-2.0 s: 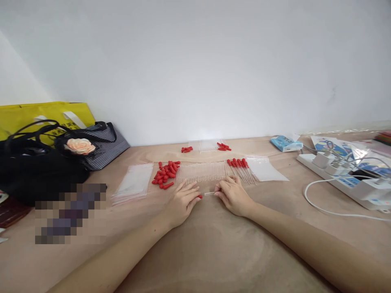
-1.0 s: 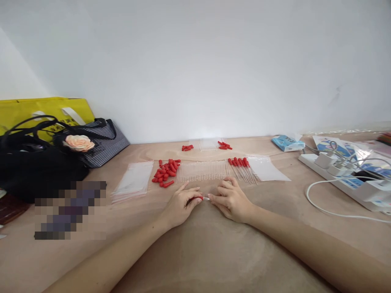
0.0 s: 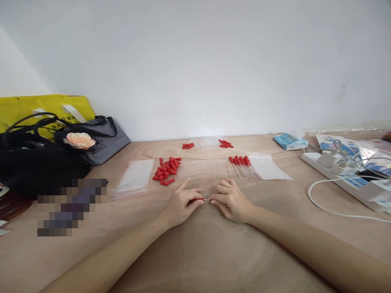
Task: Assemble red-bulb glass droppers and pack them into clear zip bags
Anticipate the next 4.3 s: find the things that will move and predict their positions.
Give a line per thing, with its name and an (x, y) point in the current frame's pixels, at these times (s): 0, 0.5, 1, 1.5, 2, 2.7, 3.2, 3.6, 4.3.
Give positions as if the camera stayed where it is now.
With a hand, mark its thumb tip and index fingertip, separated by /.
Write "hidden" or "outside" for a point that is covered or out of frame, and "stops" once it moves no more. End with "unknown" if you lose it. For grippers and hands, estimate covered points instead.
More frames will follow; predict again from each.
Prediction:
red rubber bulb: (199, 199) (198, 201) (198, 192) (200, 194) (201, 194) (201, 193) (233, 159) (232, 159) hidden
clear glass dropper tube: (210, 199) (210, 201) (210, 191) (211, 193) (211, 193) (211, 193) hidden hidden hidden
red rubber bulb: (169, 181) (169, 181) (169, 181) (169, 181) (169, 181) (169, 181) (169, 181) (172, 180) (177, 176)
left hand: (202, 201)/(205, 203) (205, 203)/(206, 205) (202, 192)/(203, 193) (204, 197)/(206, 192) (205, 196)/(209, 198) (203, 196)/(208, 193) (195, 193)/(198, 188) (187, 185)/(186, 182) (179, 179)/(179, 180)
right hand: (212, 202)/(209, 202) (212, 203)/(209, 205) (212, 197)/(206, 189) (213, 195)/(205, 193) (214, 195)/(206, 196) (214, 195)/(211, 195) (238, 164)/(237, 163) (237, 164)/(238, 164) (230, 163)/(233, 167)

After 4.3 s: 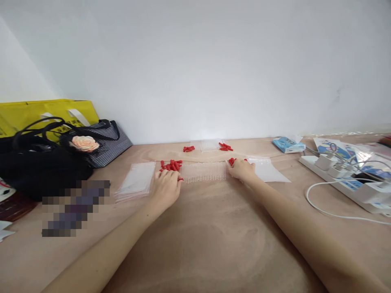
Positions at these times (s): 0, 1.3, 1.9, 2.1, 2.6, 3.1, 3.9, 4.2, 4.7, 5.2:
red rubber bulb: (179, 178) (196, 192) (200, 190) (198, 191) (200, 196) (201, 198) (200, 197) (200, 198) (242, 157) (238, 160)
clear glass dropper tube: hidden (211, 193) (210, 191) (209, 192) (210, 196) (212, 198) (213, 197) (212, 197) (247, 165) hidden
left hand: (181, 181)/(180, 183) (200, 193)/(200, 195) (201, 192)/(204, 189) (201, 191)/(203, 193) (203, 196)/(205, 199) (205, 198)/(206, 201) (204, 201)/(206, 197) (204, 199)/(205, 198) (201, 197)/(202, 187) (202, 197)/(202, 193)
right hand: (230, 166)/(233, 169) (214, 193)/(218, 194) (214, 193)/(214, 193) (212, 197)/(213, 198) (217, 195)/(215, 199) (213, 196)/(213, 199) (215, 199)/(215, 197) (214, 198)/(214, 197) (245, 165)/(245, 166) (237, 167)/(237, 170)

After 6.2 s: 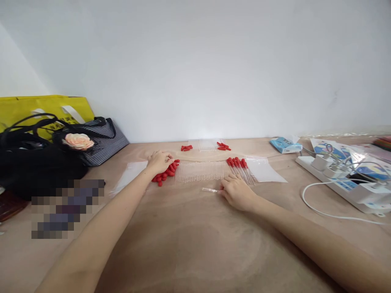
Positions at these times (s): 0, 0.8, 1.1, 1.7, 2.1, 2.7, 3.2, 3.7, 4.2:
red rubber bulb: (170, 159) (182, 183) (188, 195) (195, 194) (196, 192) (192, 192) (196, 198) (197, 197) (196, 200)
clear glass dropper tube: (212, 190) (209, 194) (208, 194) (209, 191) (207, 190) (205, 193) (206, 196) stops
left hand: (173, 159)/(172, 160) (193, 196)/(193, 195) (190, 198)/(193, 190) (195, 196)/(199, 193) (196, 194)/(200, 191) (196, 192)/(199, 194) (199, 199)/(201, 202) (198, 196)/(200, 201) (200, 201)/(201, 204)
right hand: (220, 191)/(222, 191) (217, 195)/(219, 195) (213, 197)/(210, 193) (216, 190)/(214, 192) (214, 192)/(207, 189) (211, 197)/(204, 196) (216, 197)/(203, 197) (212, 197)/(205, 197) (211, 199)/(206, 200)

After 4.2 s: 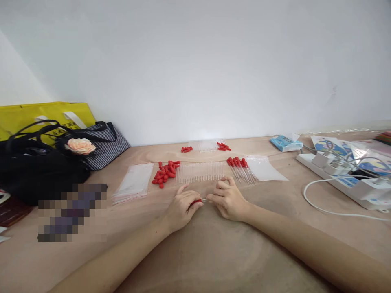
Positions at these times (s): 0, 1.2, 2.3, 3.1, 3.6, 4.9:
red rubber bulb: (197, 201) (196, 198) (240, 156) (242, 156) (241, 160) hidden
clear glass dropper tube: (207, 199) (207, 196) (246, 163) (246, 164) (246, 169) hidden
left hand: (201, 201)/(202, 205) (198, 200)/(200, 200) (194, 195)/(197, 189) (194, 196)/(195, 194) (194, 196)/(195, 194) (172, 176)/(174, 174)
right hand: (212, 200)/(207, 201) (212, 197)/(211, 196) (245, 164)/(246, 163) (245, 165)/(246, 162) (241, 166)/(243, 164) (223, 168)/(227, 171)

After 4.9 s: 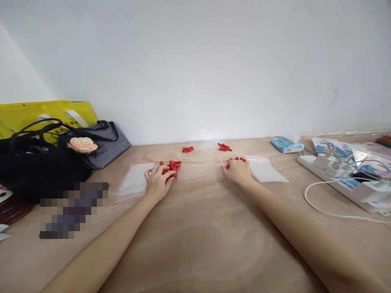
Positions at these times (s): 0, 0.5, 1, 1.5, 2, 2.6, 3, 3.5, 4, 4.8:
red rubber bulb: (173, 175) (189, 188) (197, 197) (197, 192) (201, 193) (201, 199) (203, 203) (202, 189) (228, 162) (227, 162)
clear glass dropper tube: hidden (217, 194) (216, 198) (215, 194) (211, 193) (211, 199) (211, 202) (214, 192) hidden hidden
left hand: (173, 176)/(175, 173) (187, 189)/(191, 187) (198, 201)/(198, 191) (199, 193)/(200, 194) (201, 194)/(205, 195) (203, 199)/(204, 202) (205, 204)/(205, 207) (199, 196)/(201, 188) (195, 194)/(196, 190) (182, 179)/(180, 177)
right hand: (225, 168)/(228, 172) (220, 197)/(226, 197) (219, 201)/(222, 194) (219, 193)/(223, 194) (215, 194)/(216, 197) (215, 199)/(216, 202) (213, 204)/(215, 206) (218, 193)/(217, 193) (229, 165)/(232, 167) (227, 170)/(229, 170)

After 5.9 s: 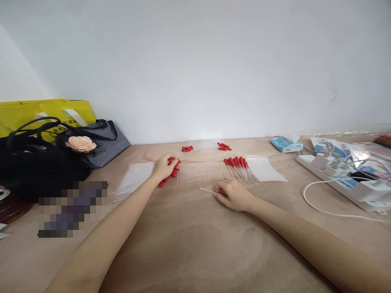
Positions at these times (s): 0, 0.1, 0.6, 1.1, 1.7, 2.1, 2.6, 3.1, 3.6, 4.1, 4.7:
red rubber bulb: (172, 161) (173, 158) (189, 195) (191, 191) (195, 194) (197, 199) (197, 200) (195, 199) (199, 186) (229, 160) hidden
clear glass dropper tube: (210, 191) (209, 191) (210, 192) (208, 190) (206, 194) (207, 198) (207, 199) (207, 198) (211, 188) hidden hidden
left hand: (177, 159)/(177, 161) (174, 157)/(175, 158) (195, 198)/(196, 191) (193, 192)/(195, 192) (196, 195)/(198, 197) (199, 199)/(200, 201) (201, 201)/(200, 204) (201, 200)/(202, 200) (195, 196)/(197, 185) (193, 195)/(194, 193) (174, 177)/(171, 176)
right hand: (216, 195)/(219, 195) (216, 194)/(219, 195) (216, 195)/(219, 192) (212, 189)/(215, 191) (211, 194)/(212, 198) (212, 197)/(214, 201) (211, 198)/(211, 202) (207, 197)/(207, 200) (215, 190)/(211, 189) (233, 168)/(232, 167) (221, 169)/(225, 171)

